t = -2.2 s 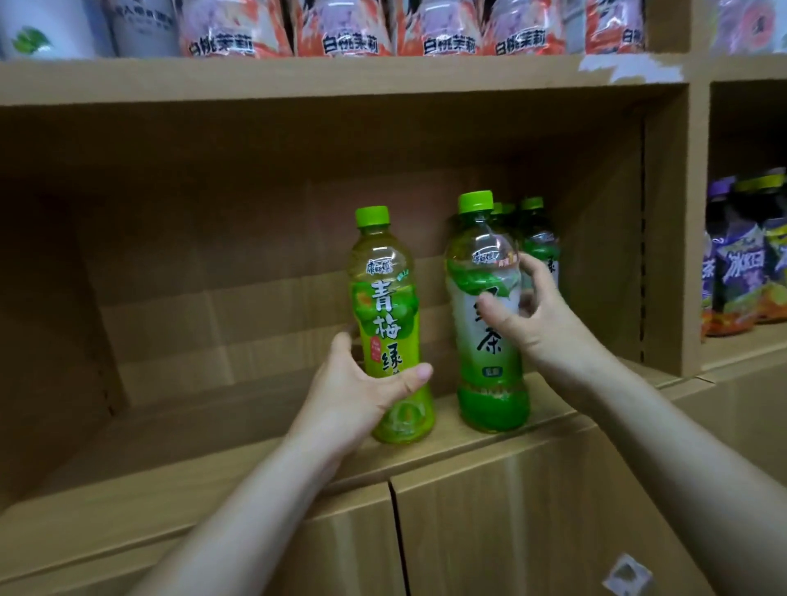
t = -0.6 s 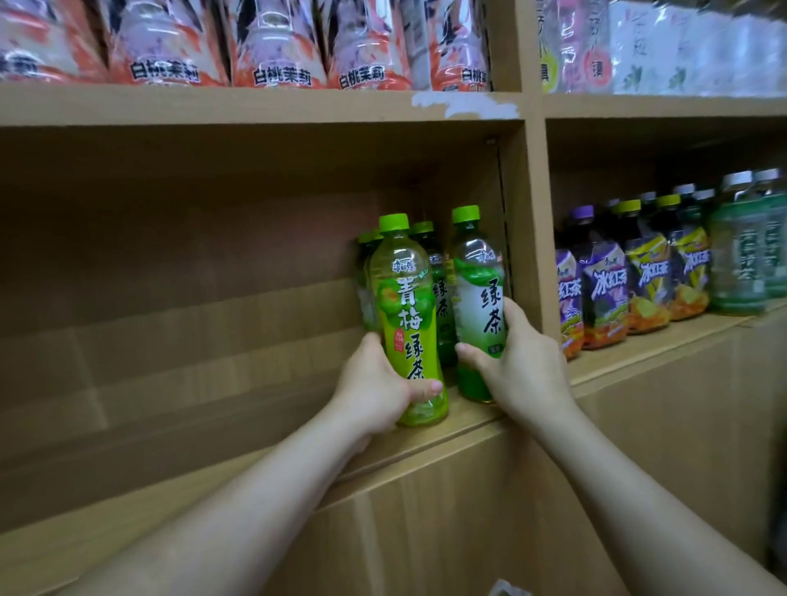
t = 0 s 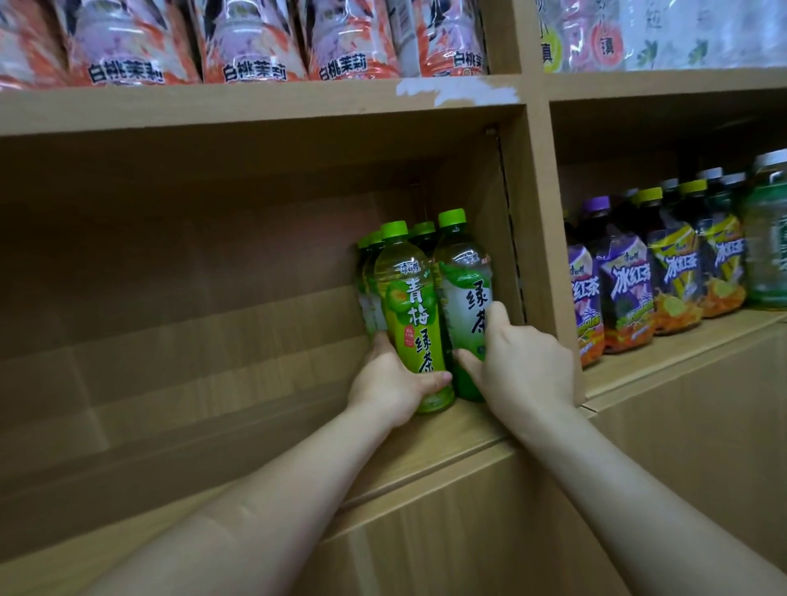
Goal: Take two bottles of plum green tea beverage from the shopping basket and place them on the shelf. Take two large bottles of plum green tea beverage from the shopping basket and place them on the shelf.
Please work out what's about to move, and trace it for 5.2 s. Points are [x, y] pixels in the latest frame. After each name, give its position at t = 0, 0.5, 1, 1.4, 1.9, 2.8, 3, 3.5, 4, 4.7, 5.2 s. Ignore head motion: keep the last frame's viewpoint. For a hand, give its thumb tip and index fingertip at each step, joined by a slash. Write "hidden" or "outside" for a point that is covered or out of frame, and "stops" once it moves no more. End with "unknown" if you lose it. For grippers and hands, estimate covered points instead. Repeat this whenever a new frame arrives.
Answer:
small plum green tea bottle: [412, 317] [413, 316] [414, 317] [414, 315] [375, 304] stops
left hand: [452, 374]/[400, 341] [448, 371]/[404, 338] [449, 377]/[404, 343] [434, 389]/[390, 336] [624, 459]/[683, 477] unknown
right hand: [455, 338]/[488, 315] [459, 334]/[467, 304] [466, 350]/[475, 289] [456, 355]/[469, 300] outside/[723, 512] unknown

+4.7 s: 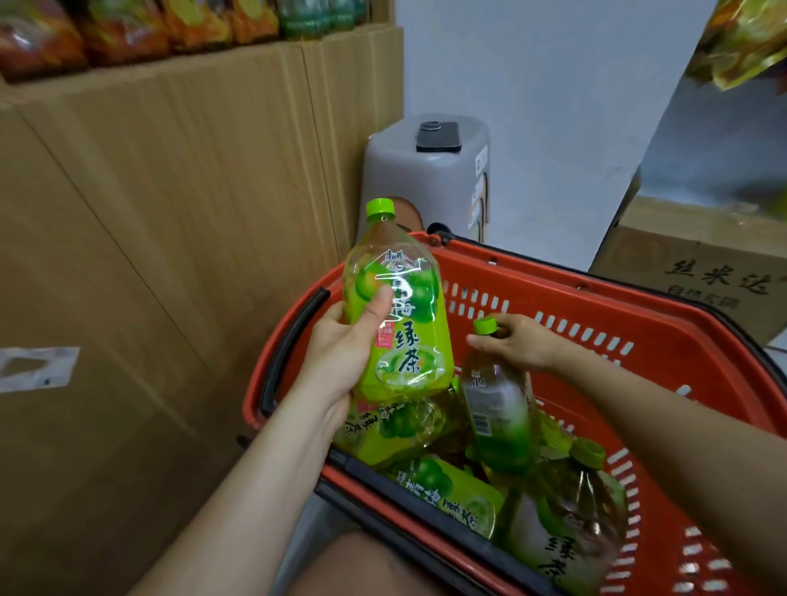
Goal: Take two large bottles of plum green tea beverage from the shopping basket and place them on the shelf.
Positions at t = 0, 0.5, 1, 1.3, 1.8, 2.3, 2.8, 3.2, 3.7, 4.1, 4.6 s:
large plum green tea bottle: [396, 310] [349, 272] hidden hidden hidden hidden hidden hidden hidden hidden hidden
large green tea bottle: [498, 401] [485, 316] outside hidden hidden hidden hidden hidden hidden hidden hidden
left hand: [394, 291]/[391, 295] [321, 246]/[346, 253] unknown
right hand: [467, 337]/[475, 338] [465, 219]/[474, 233] unknown

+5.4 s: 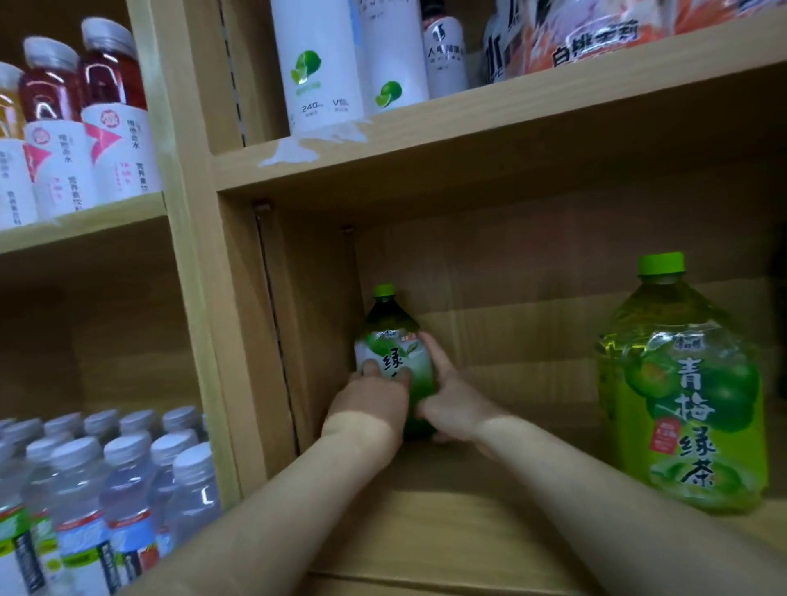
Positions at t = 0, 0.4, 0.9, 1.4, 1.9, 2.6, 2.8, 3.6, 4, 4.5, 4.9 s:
large plum green tea bottle: [682, 391] [682, 391] [682, 391] [676, 387] [544, 355] [536, 353] [533, 352] [525, 355] stops
left hand: [391, 404]/[404, 364] [408, 431]/[414, 396] [670, 433]/[571, 344] [703, 449]/[601, 349] [548, 387]/[511, 355] [544, 374]/[516, 308] [542, 378]/[519, 312] [597, 321]/[611, 335] unknown
right hand: [410, 406]/[411, 322] [420, 412]/[412, 335] [598, 239]/[583, 205] [671, 399]/[691, 301] [550, 359]/[576, 313] [536, 377]/[554, 294] [543, 372]/[553, 290] outside unknown

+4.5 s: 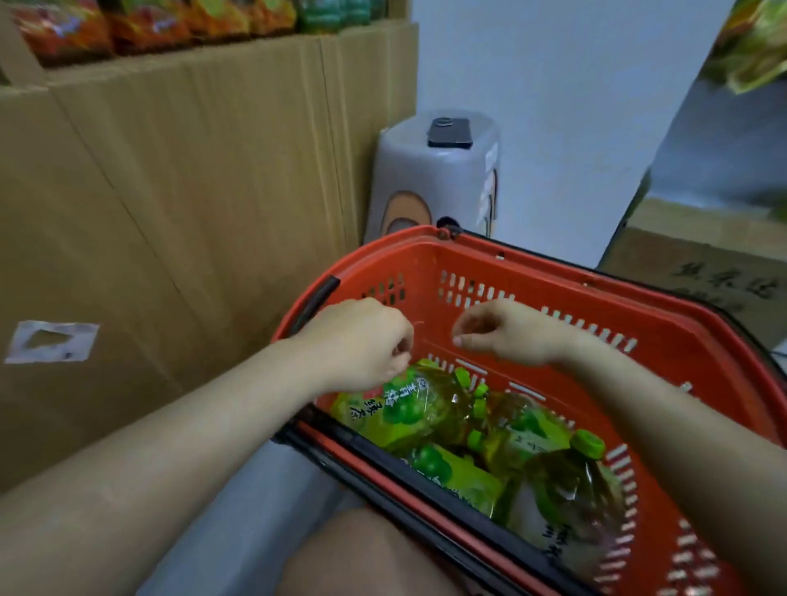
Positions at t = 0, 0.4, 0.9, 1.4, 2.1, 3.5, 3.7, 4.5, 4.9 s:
large plum green tea bottle: [400, 407] [401, 409] [462, 353] [450, 379] [389, 232] outside outside stops
large green tea bottle: [566, 510] [566, 510] [566, 510] [584, 515] [593, 234] hidden hidden hidden hidden
left hand: [408, 349]/[410, 351] [396, 420]/[405, 356] [462, 379]/[451, 339] [477, 376]/[438, 371] [392, 218]/[377, 231] unknown
right hand: [451, 344]/[451, 342] [440, 372]/[441, 369] [499, 275]/[495, 277] [568, 472]/[563, 451] [590, 119]/[577, 117] unknown

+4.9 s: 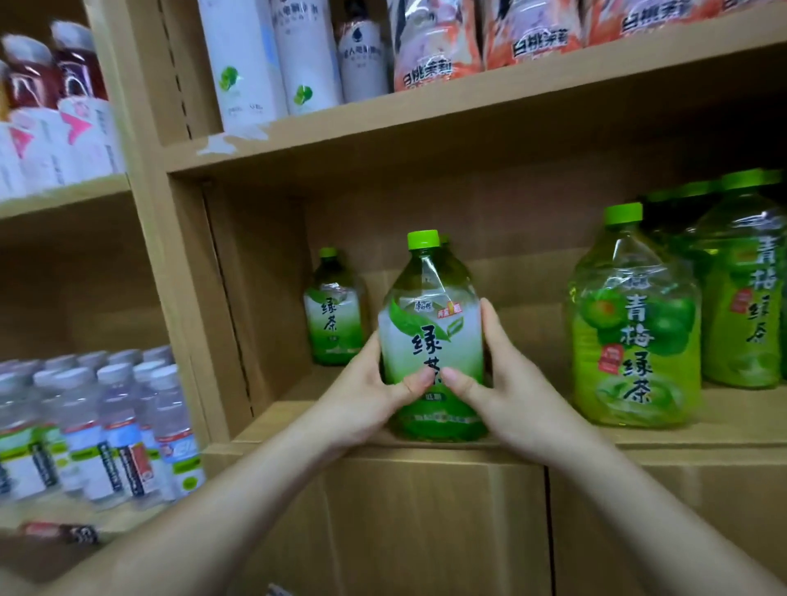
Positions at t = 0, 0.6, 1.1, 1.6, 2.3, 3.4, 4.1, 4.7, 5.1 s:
large plum green tea bottle: [443, 300] [443, 300] [443, 300] [443, 300] [443, 300] [443, 300] [438, 301] [428, 302] [424, 296]
large plum green tea bottle: [633, 326] [633, 326] [633, 326] [633, 326] [633, 326] [588, 318] [498, 297] [486, 297] [489, 298]
large green tea bottle: [430, 344] [356, 333] [325, 324] [323, 322] [314, 324] stops
left hand: [433, 375]/[423, 332] [354, 365]/[344, 280] [323, 348]/[342, 299] [320, 338]/[340, 289] [409, 345]/[417, 300] [508, 332]/[495, 273] [437, 324]/[418, 268] [430, 331]/[422, 271] [453, 307]/[455, 273]
right hand: [435, 370]/[478, 291] [366, 348]/[379, 271] [343, 329]/[334, 277] [339, 326]/[350, 285] [425, 268]/[422, 245] [536, 345]/[651, 260] [470, 317]/[534, 257] [463, 316]/[501, 257] [507, 298]/[509, 272]

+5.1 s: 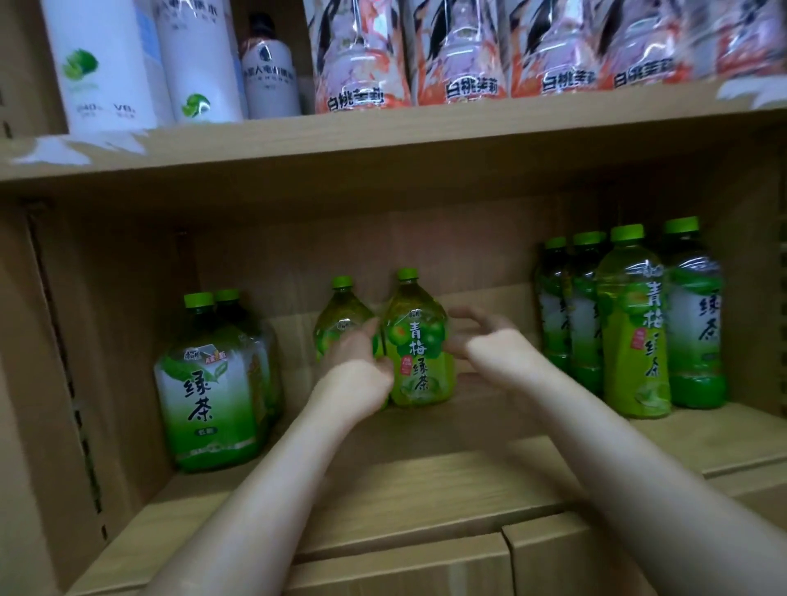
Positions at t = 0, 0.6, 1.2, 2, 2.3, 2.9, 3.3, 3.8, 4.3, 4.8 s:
left hand: [383, 357]/[383, 318] outside unknown
right hand: [441, 344]/[439, 316] outside unknown

